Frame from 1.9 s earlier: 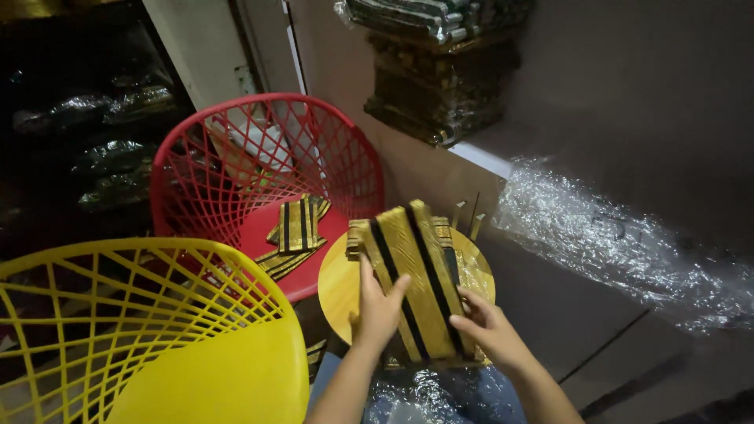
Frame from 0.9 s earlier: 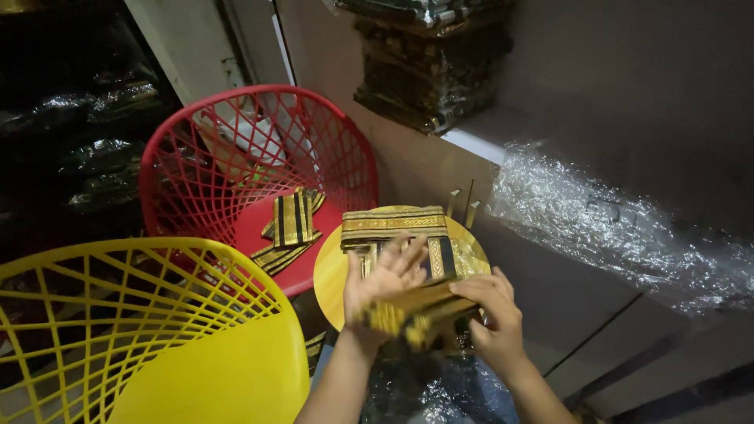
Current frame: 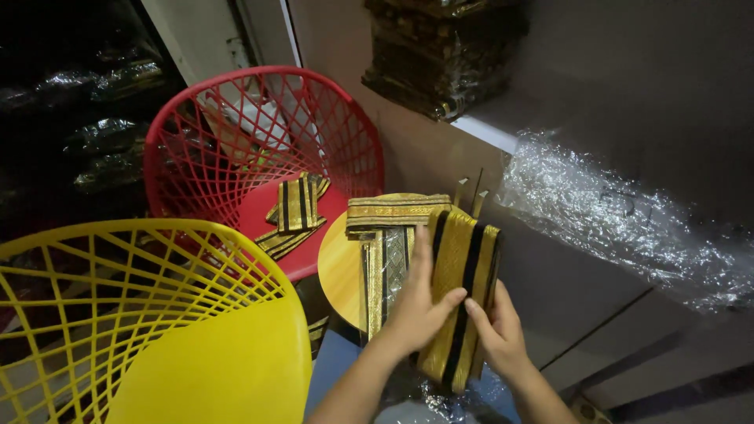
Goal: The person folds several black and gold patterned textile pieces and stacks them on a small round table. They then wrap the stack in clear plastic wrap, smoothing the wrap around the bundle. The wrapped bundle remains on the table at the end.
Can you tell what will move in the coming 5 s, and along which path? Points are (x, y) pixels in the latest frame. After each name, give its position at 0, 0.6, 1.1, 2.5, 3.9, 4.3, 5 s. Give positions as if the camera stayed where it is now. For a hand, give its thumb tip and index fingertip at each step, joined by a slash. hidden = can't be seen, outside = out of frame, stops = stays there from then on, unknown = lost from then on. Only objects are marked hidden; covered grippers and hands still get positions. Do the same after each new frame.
folded gold trim with two black stripes: (457, 297) (515, 280) (463, 308) (507, 346) (455, 284) (453, 278) (444, 273)
clear plastic bag of folded trims: (401, 286) (401, 286) (401, 286) (423, 287) stops
left hand: (461, 286)/(425, 228) (478, 332)/(465, 312) (453, 276)/(427, 260) (440, 309)/(442, 307) (475, 348)/(488, 316) (476, 358)/(494, 321) (464, 367)/(491, 331)
right hand: (471, 301)/(474, 272) (528, 273)/(537, 262) (484, 287)/(485, 278) (539, 368)/(492, 346) (481, 351)/(502, 321) (477, 345)/(480, 320) (445, 351)/(443, 312)

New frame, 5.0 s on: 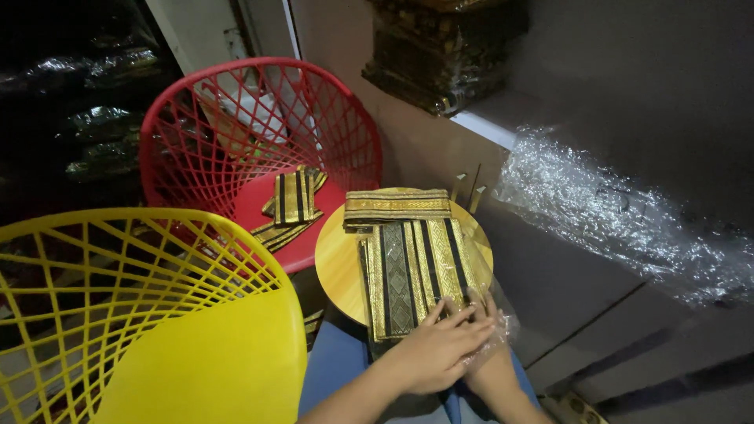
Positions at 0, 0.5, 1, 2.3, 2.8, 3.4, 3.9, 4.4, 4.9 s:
left hand: (465, 361)/(492, 326) (470, 309)/(479, 277) (456, 295)/(458, 263) (409, 271)/(395, 239) (407, 273)/(394, 242) (414, 343)/(435, 299) (389, 337)/(406, 281) (382, 323)/(403, 288) (396, 313)/(404, 287)
right hand: (445, 345)/(444, 306) (414, 347)/(414, 312) (408, 358)/(410, 316) (429, 286)/(437, 254) (432, 288)/(440, 256) (443, 383)/(448, 370) (417, 344)/(408, 315) (419, 336)/(409, 315) (418, 316)/(414, 307)

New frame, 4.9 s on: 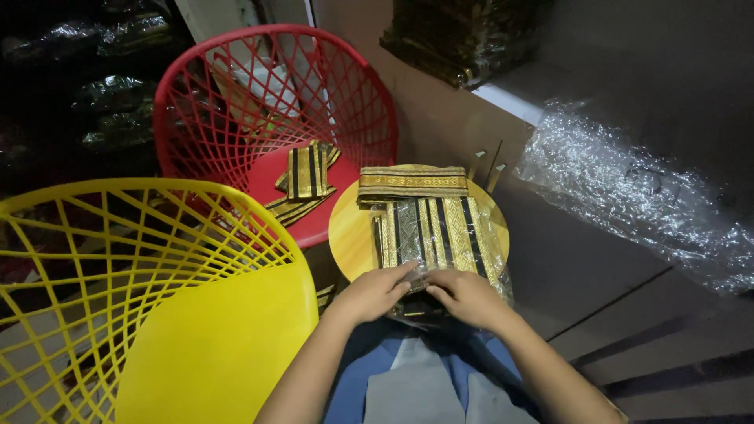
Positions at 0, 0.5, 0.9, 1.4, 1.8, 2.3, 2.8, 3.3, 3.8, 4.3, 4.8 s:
folded grey-green trim with gold edges: (409, 250) (411, 246) (428, 267) hidden (357, 197) (407, 143) (411, 151) (411, 122) (421, 114) (415, 133) hidden
folded beige-gold trim with orange center: (412, 181) (412, 181) (412, 181) (412, 181) (412, 181) (412, 181) (412, 181) (405, 175) (402, 175) (399, 166) (405, 183)
left hand: (407, 287)/(415, 261) (410, 291)/(413, 261) (406, 272)/(410, 249) (381, 258)/(419, 250) (316, 194)/(332, 186) (365, 166)/(366, 167) (363, 182)/(362, 190) (376, 207)/(370, 189) (374, 211)/(371, 187) (357, 184)/(354, 173) (372, 197)/(361, 180)
right hand: (429, 290)/(425, 281) (435, 314)/(426, 289) (468, 290)/(464, 273) (504, 315)/(497, 302) (445, 196)/(429, 183) (459, 164)/(468, 149) (460, 184)/(473, 177) (473, 158)/(479, 143) (480, 149)/(482, 133) (454, 189)/(455, 182) (455, 188)/(469, 194)

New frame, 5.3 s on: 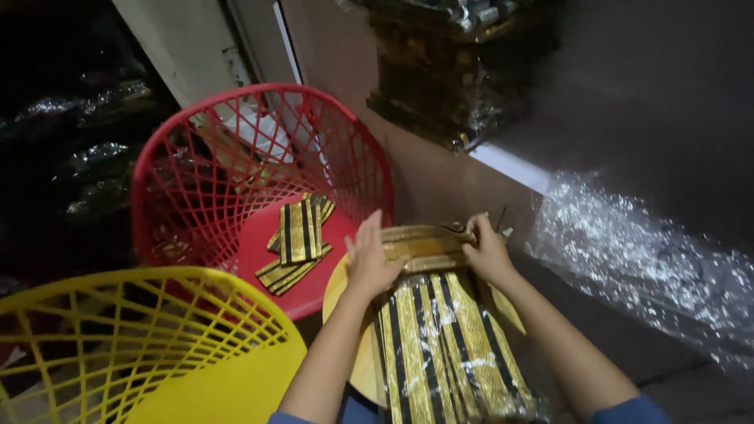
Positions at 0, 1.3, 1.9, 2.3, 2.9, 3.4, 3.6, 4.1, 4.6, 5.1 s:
folded beige-gold trim with orange center: (424, 247) (431, 337) (470, 342) (482, 344) (423, 335) (505, 381) (491, 367) (460, 377) (503, 357) (561, 390)
clear plastic bag of folded trims: (448, 347) (448, 347) (448, 347) (448, 347) (448, 347) (448, 347) (448, 347) (448, 347) (448, 347) (439, 320)
left hand: (405, 259)/(373, 210) (389, 297)/(434, 280) (469, 325)/(410, 266) (474, 331)/(431, 280) (377, 278)/(383, 268) outside/(503, 411) (432, 349)/(424, 283) (442, 307)/(431, 277) (428, 317)/(415, 288) (414, 389)/(443, 352)
right hand: (466, 245)/(470, 229) (406, 362)/(410, 301) (478, 342)/(489, 296) (497, 320)/(493, 290) (461, 361)/(466, 324) (517, 326)/(510, 276) (502, 339)/(521, 276) (470, 354)/(480, 302) (518, 333)/(515, 304) (546, 358)/(518, 343)

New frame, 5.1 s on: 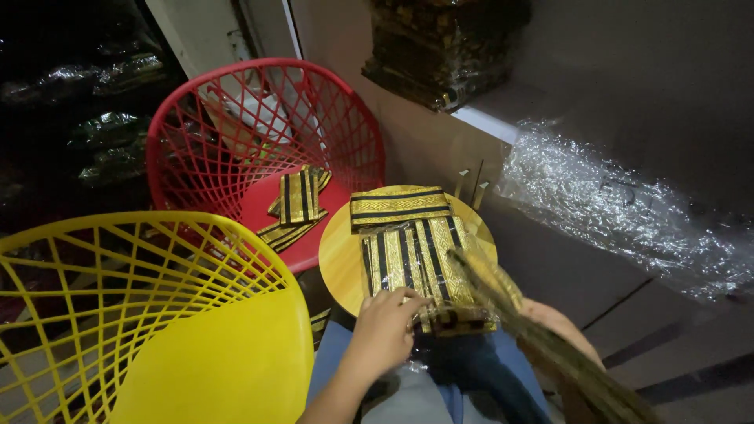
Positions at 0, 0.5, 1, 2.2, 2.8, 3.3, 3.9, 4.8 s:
folded beige-gold trim with orange center: (536, 339) (483, 374) (439, 357) (403, 277) (399, 271) (401, 280) stops
left hand: (401, 333)/(428, 300) (416, 300)/(413, 296) (427, 329)/(426, 324) (428, 336)/(428, 327) (426, 355)/(420, 344) (426, 247)/(416, 225) (434, 259)/(415, 230) (435, 259)/(415, 230)
right hand: (524, 313)/(500, 303) (480, 359)/(457, 351) (452, 332)/(438, 324) (423, 339)/(414, 308) (421, 354)/(416, 305) (449, 251)/(447, 239) (437, 258)/(445, 228) (436, 258)/(445, 229)

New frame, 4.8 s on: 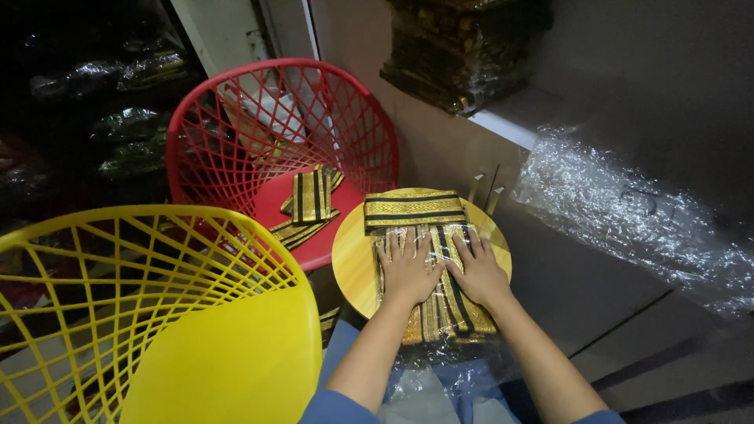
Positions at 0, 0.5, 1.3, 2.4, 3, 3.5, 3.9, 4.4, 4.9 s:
folded gold trim with two black stripes: (464, 280) (464, 280) (464, 280) (464, 280) (464, 280) (464, 280) (464, 280) (468, 281) (472, 237)
folded beige-gold trim with orange center: (411, 285) (411, 285) (411, 285) (411, 285) (411, 285) (411, 285) (411, 285) (412, 284) (414, 241)
clear plastic bag of folded trims: (436, 289) (436, 289) (436, 289) (436, 289) (436, 289) (436, 289) (437, 287) (441, 293) (447, 226)
left hand: (445, 263)/(426, 233) (445, 263)/(426, 233) (445, 264)/(426, 234) (400, 288)/(393, 254) (405, 385)/(443, 347) (378, 336)/(379, 304) (381, 339)/(398, 303) (391, 328)/(403, 308) (393, 205)/(390, 187)
right hand: (446, 262)/(456, 233) (447, 262)/(456, 234) (446, 262)/(456, 234) (487, 298)/(491, 265) (498, 375)/(460, 327) (531, 322)/(511, 296) (511, 333)/(501, 296) (510, 330)/(505, 301) (540, 199)/(532, 187)

